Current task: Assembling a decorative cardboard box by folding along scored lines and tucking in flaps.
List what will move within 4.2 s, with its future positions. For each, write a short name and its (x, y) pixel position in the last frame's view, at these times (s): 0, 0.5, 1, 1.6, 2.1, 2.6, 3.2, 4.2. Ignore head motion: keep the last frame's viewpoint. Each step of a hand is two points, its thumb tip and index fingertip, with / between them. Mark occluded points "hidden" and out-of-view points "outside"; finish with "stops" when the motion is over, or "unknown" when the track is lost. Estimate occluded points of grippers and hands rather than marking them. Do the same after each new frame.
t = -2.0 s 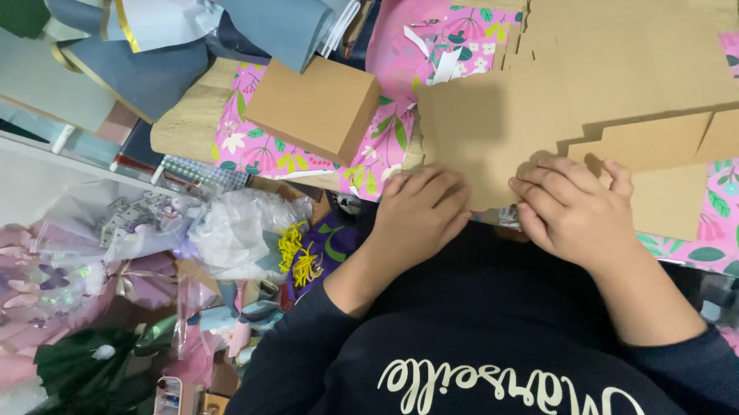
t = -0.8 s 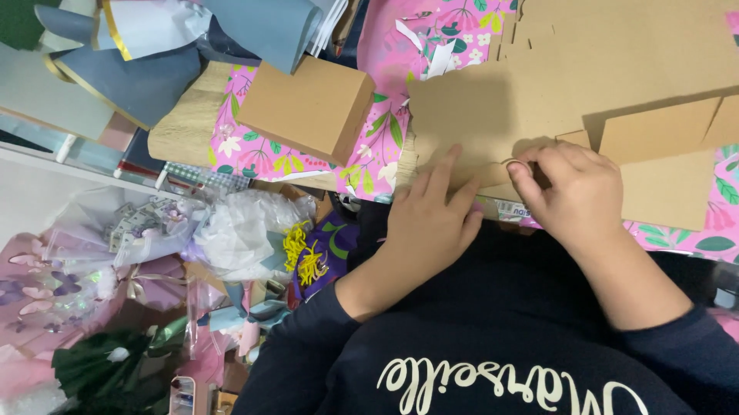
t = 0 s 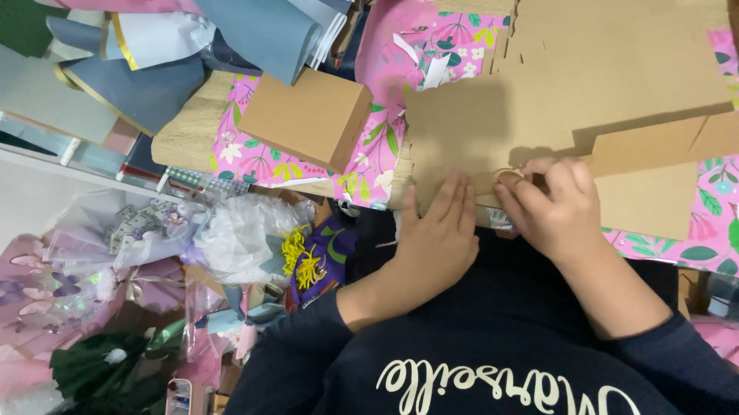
scalloped brown cardboard box blank: (574, 110) (575, 107) (589, 105) (594, 107) (588, 107) (583, 109) (582, 111) (580, 114)
left hand: (471, 236)/(471, 189) (482, 227)/(472, 184) (481, 227)/(472, 183) (478, 234)/(473, 185) (445, 221)/(437, 195) (438, 183)/(429, 180) (430, 209)/(432, 190) (457, 237)/(457, 190)
right hand: (502, 177)/(512, 183) (498, 200)/(499, 193) (504, 198)/(505, 195) (502, 202)/(504, 197) (499, 201)/(507, 199) (500, 200)/(508, 198) (495, 200)/(501, 197) (470, 243)/(488, 188)

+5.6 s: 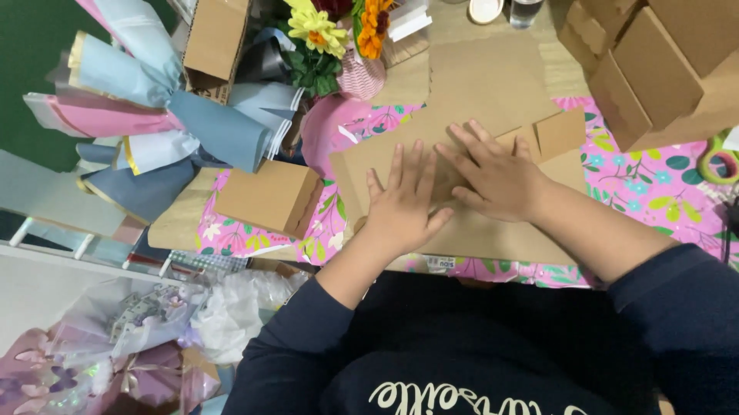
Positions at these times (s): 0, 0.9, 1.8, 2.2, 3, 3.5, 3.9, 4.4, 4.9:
scalloped brown cardboard box blank: (460, 152) (453, 151) (450, 150) (452, 150) (456, 153) (435, 167) (438, 169) stops
left hand: (452, 212)/(433, 159) (444, 248)/(462, 180) (411, 269)/(423, 201) (388, 285)/(399, 213) (431, 238)/(444, 207) (437, 219)/(437, 208) (490, 252)/(494, 197) (489, 255)/(495, 199) (479, 240)/(470, 224)
right hand: (455, 190)/(441, 149) (461, 175)/(440, 137) (453, 174)/(437, 140) (454, 175)/(438, 139) (527, 158)/(514, 120) (525, 227)/(532, 177) (516, 229)/(527, 181) (508, 237)/(527, 187) (496, 303)/(502, 240)

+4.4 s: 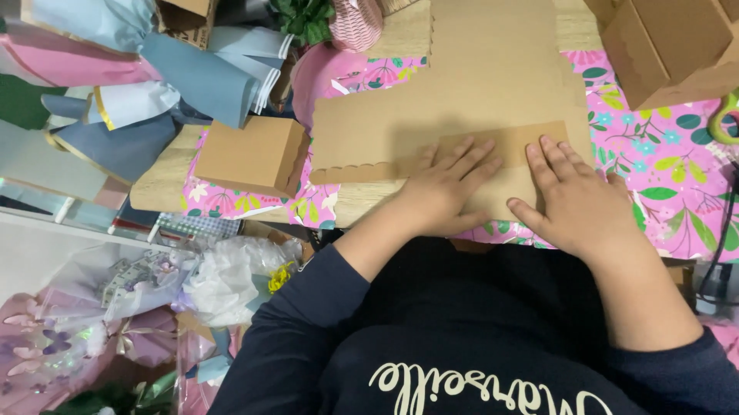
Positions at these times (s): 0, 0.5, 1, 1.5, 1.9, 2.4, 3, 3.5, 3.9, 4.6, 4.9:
scalloped brown cardboard box blank: (441, 129) (443, 133) (440, 135) (442, 134) (446, 133) (440, 128) (445, 125) (483, 146) (466, 139) stops
left hand: (489, 219)/(498, 161) (480, 204)/(472, 187) (466, 205)/(478, 180) (405, 183)/(392, 151) (370, 157)/(361, 132) (347, 125)/(351, 109) (369, 162)/(364, 133) (432, 153)/(410, 103) (414, 130)/(399, 85) (402, 209)/(406, 175) (399, 207)/(385, 167)
right hand: (510, 201)/(532, 148) (494, 268)/(504, 203) (587, 184)/(600, 143) (570, 157)/(570, 155) (565, 157)/(582, 151) (559, 152)/(571, 138) (588, 154)/(590, 140) (585, 235)/(629, 216) (551, 260)/(555, 261) (480, 284)/(478, 269) (488, 248)/(488, 217)

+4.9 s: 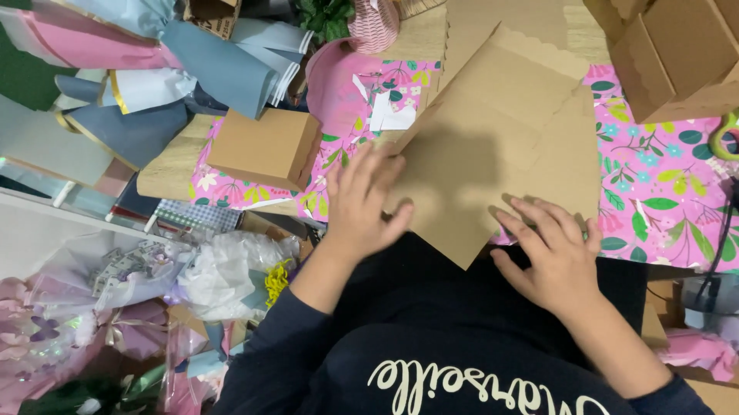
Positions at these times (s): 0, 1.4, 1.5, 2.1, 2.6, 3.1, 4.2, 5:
scalloped brown cardboard box blank: (485, 141) (488, 122) (490, 122) (487, 120) (490, 120) (489, 130) (500, 167) (503, 163)
left hand: (412, 201)/(403, 160) (395, 189)/(387, 178) (391, 182)/(383, 165) (385, 169)/(372, 150) (403, 205)/(403, 170) (405, 213)/(408, 178) (415, 233)/(409, 198) (427, 159)/(413, 136)
right hand: (496, 246)/(498, 215) (417, 174)/(422, 155) (418, 163)/(420, 145) (414, 171)/(415, 134) (409, 191)/(415, 177) (417, 215)/(418, 173) (456, 247)/(459, 191) (473, 179)/(483, 142)

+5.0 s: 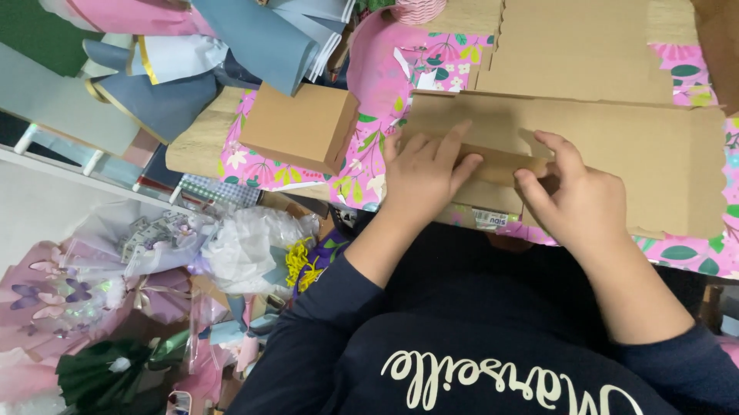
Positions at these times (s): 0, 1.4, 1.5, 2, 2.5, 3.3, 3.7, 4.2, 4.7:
left hand: (476, 150)/(462, 124) (467, 177)/(455, 121) (462, 182)/(463, 126) (468, 211)/(468, 160) (472, 222)/(479, 168) (458, 211)/(466, 164) (459, 210)/(465, 165) (419, 204)/(429, 172) (462, 192)/(443, 157)
right hand: (524, 173)/(539, 134) (479, 218)/(477, 164) (474, 217)/(476, 165) (474, 233)/(480, 167) (462, 247)/(486, 167) (521, 255)/(543, 177) (496, 235)/(505, 180) (514, 227)/(512, 178) (547, 234)/(537, 192)

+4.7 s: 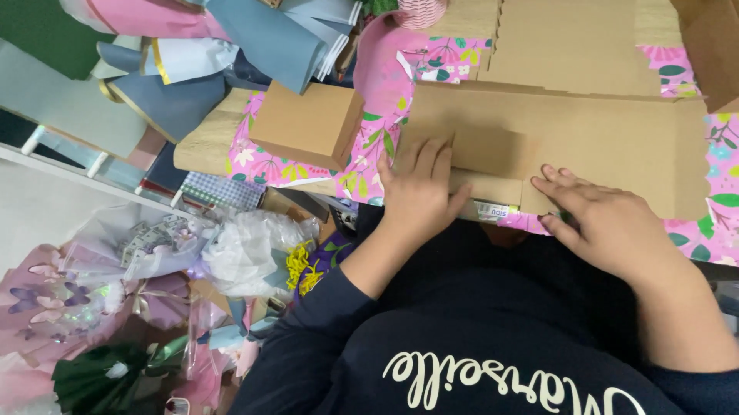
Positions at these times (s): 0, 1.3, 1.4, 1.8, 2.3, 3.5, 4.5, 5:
left hand: (465, 182)/(447, 148) (507, 211)/(513, 172) (505, 212)/(521, 169) (506, 211)/(530, 169) (533, 150)/(531, 154) (422, 170)/(421, 177) (527, 207)/(545, 176) (550, 219)/(561, 178)
right hand: (548, 221)/(537, 183) (545, 152)/(546, 141) (547, 153)/(545, 143) (540, 164)/(542, 149) (538, 170)/(538, 156) (534, 170)/(539, 156) (570, 172)/(567, 166) (581, 219)/(593, 186)

